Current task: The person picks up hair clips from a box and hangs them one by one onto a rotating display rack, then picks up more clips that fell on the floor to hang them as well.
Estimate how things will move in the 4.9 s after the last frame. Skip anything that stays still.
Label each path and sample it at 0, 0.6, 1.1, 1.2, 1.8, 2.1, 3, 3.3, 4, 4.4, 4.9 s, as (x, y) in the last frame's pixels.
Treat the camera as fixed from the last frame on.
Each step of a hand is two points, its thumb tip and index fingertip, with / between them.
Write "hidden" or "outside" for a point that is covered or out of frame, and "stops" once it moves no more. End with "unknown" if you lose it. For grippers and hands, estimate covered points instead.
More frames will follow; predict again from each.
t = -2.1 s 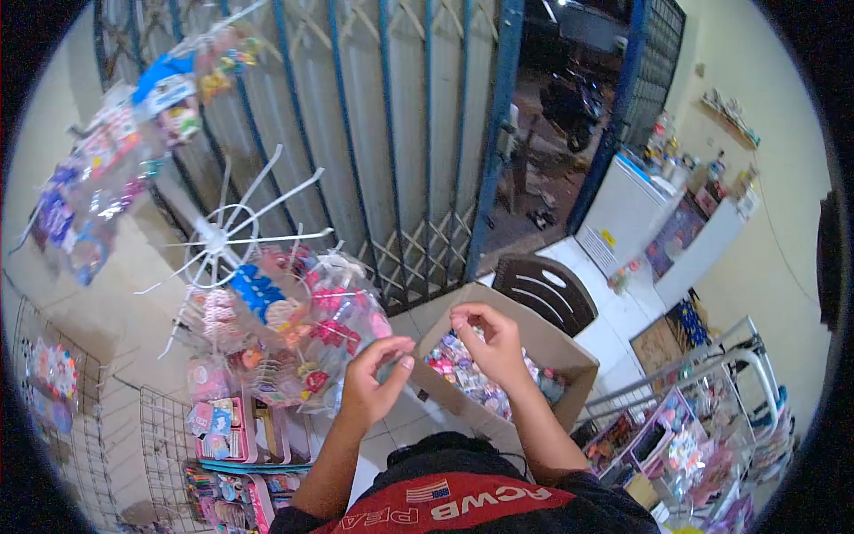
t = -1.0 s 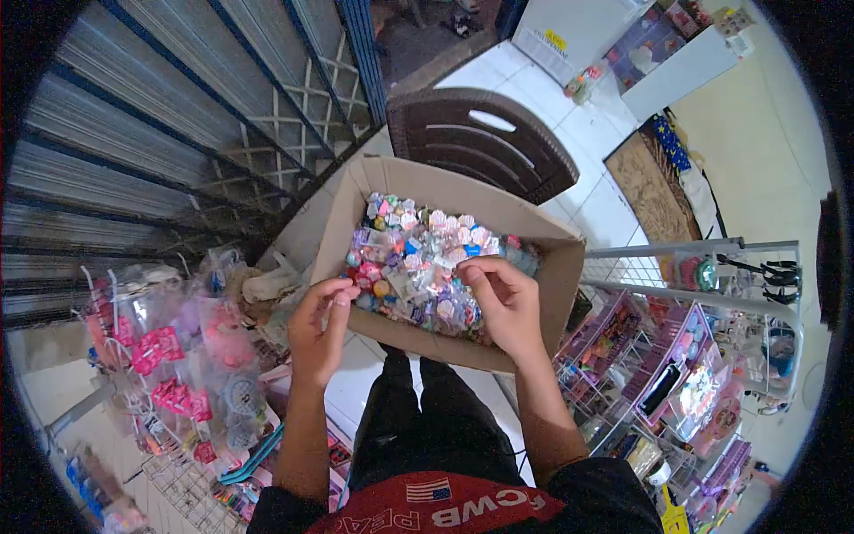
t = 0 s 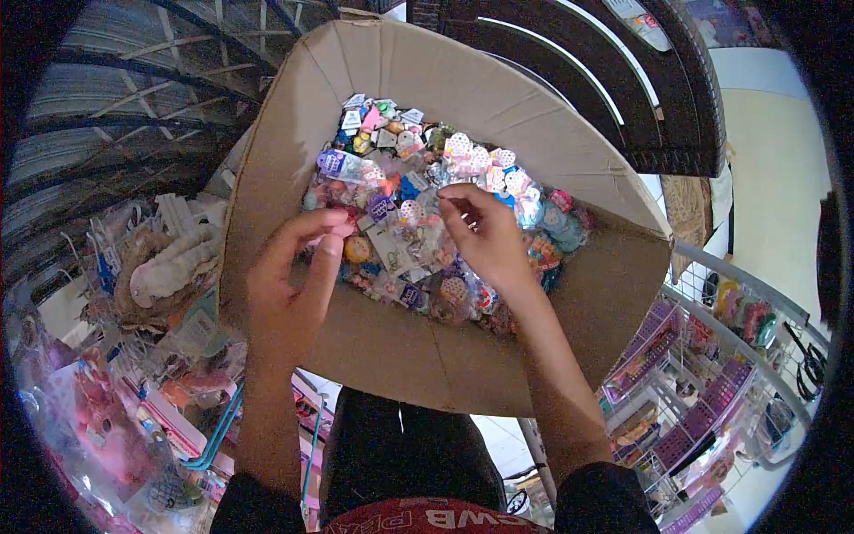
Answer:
heart-print packet of mint green hair clips: (412, 219) (413, 228) (408, 217) (389, 220) (370, 217) (352, 220) (345, 213) (345, 211) (347, 210) (340, 207) (339, 204)
blue-card packet of peach hair clips: hidden hidden hidden hidden hidden hidden hidden (378, 285) (381, 269) (384, 256) (355, 225)
left hand: (334, 238)/(337, 218) (331, 231)/(336, 215) (344, 235)/(338, 209) (351, 241)/(344, 210) (341, 232)/(333, 212) (342, 229)/(322, 208) (332, 226)/(312, 206) (331, 226)/(311, 205) (333, 224)/(314, 205) (317, 215)/(309, 204) (323, 216)/(319, 200)
right hand: (445, 210)/(444, 198) (416, 241)/(422, 209) (408, 248)/(405, 198) (396, 251)/(384, 199) (406, 223)/(393, 200) (396, 227)/(381, 209) (399, 278)/(400, 255) (402, 257)/(403, 240) (360, 274)/(364, 253) (404, 260)/(394, 246) (364, 212)/(358, 195)

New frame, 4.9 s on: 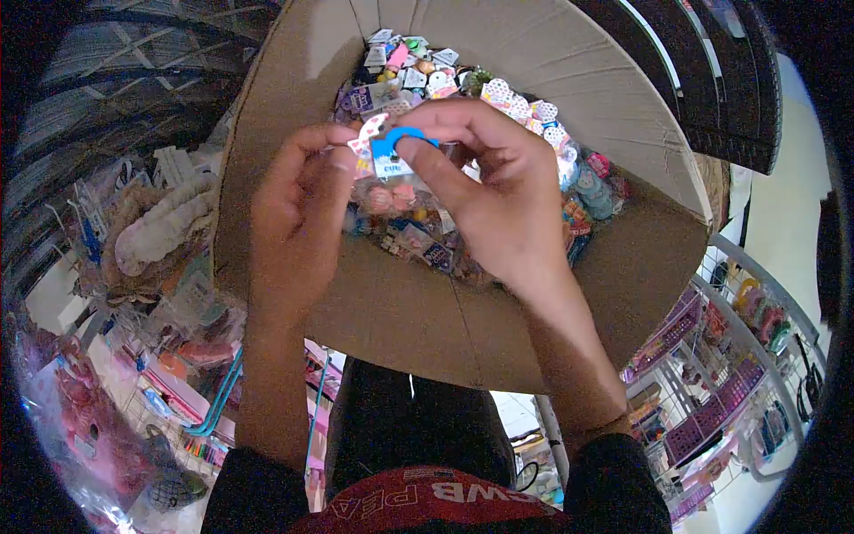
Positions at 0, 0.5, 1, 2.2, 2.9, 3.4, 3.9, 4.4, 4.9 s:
heart-print packet of mint green hair clips: (371, 142) (366, 142) (377, 146) (301, 512) outside hidden hidden hidden hidden
blue-card packet of peach hair clips: (398, 167) (386, 168) (399, 175) (534, 405) (393, 257) hidden hidden hidden hidden
left hand: (350, 155)/(345, 136) (356, 165)/(342, 135) (368, 168)/(355, 136) (277, 524)/(225, 477) outside unknown
right hand: (410, 151)/(402, 129) (434, 143)/(435, 125) (426, 179)/(430, 148) (552, 369)/(563, 331) (417, 268)/(421, 249) unknown

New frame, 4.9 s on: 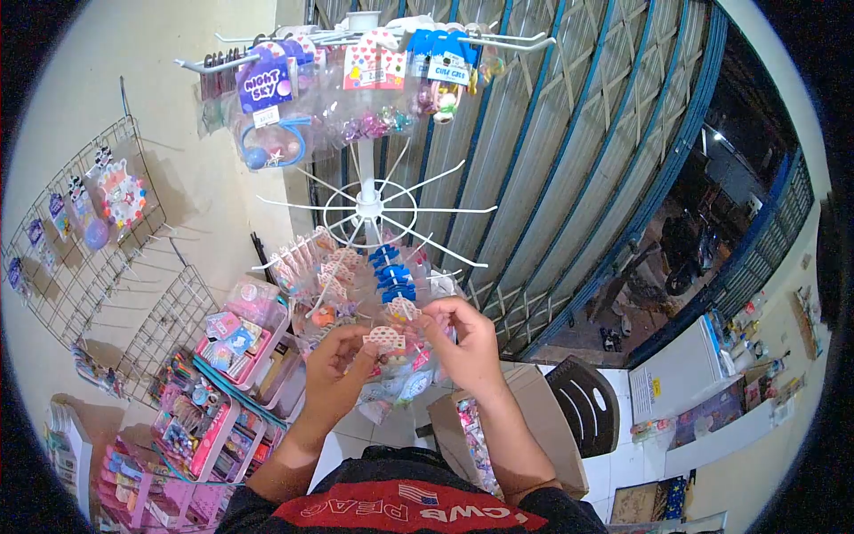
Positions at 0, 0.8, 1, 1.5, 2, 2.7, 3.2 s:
heart-print packet of mint green hair clips: (386, 344) (377, 345) (393, 352) (426, 357) (419, 355) (383, 346) (356, 340)
heart-print packet of pink hair clips: (404, 316) (445, 331) (470, 314) (476, 285) (476, 283) (467, 294) (464, 299)
left hand: (372, 350)/(369, 333) (362, 345)/(355, 331) (379, 352)/(372, 338) (411, 358)/(405, 345) (406, 358)/(399, 344) (373, 349)/(363, 335) (342, 345)/(333, 331)
right hand: (423, 322)/(425, 312) (463, 320)/(463, 312) (489, 302)/(490, 297) (493, 273)/(491, 268) (491, 269)/(489, 264) (485, 279)/(484, 276) (482, 286)/(483, 281)

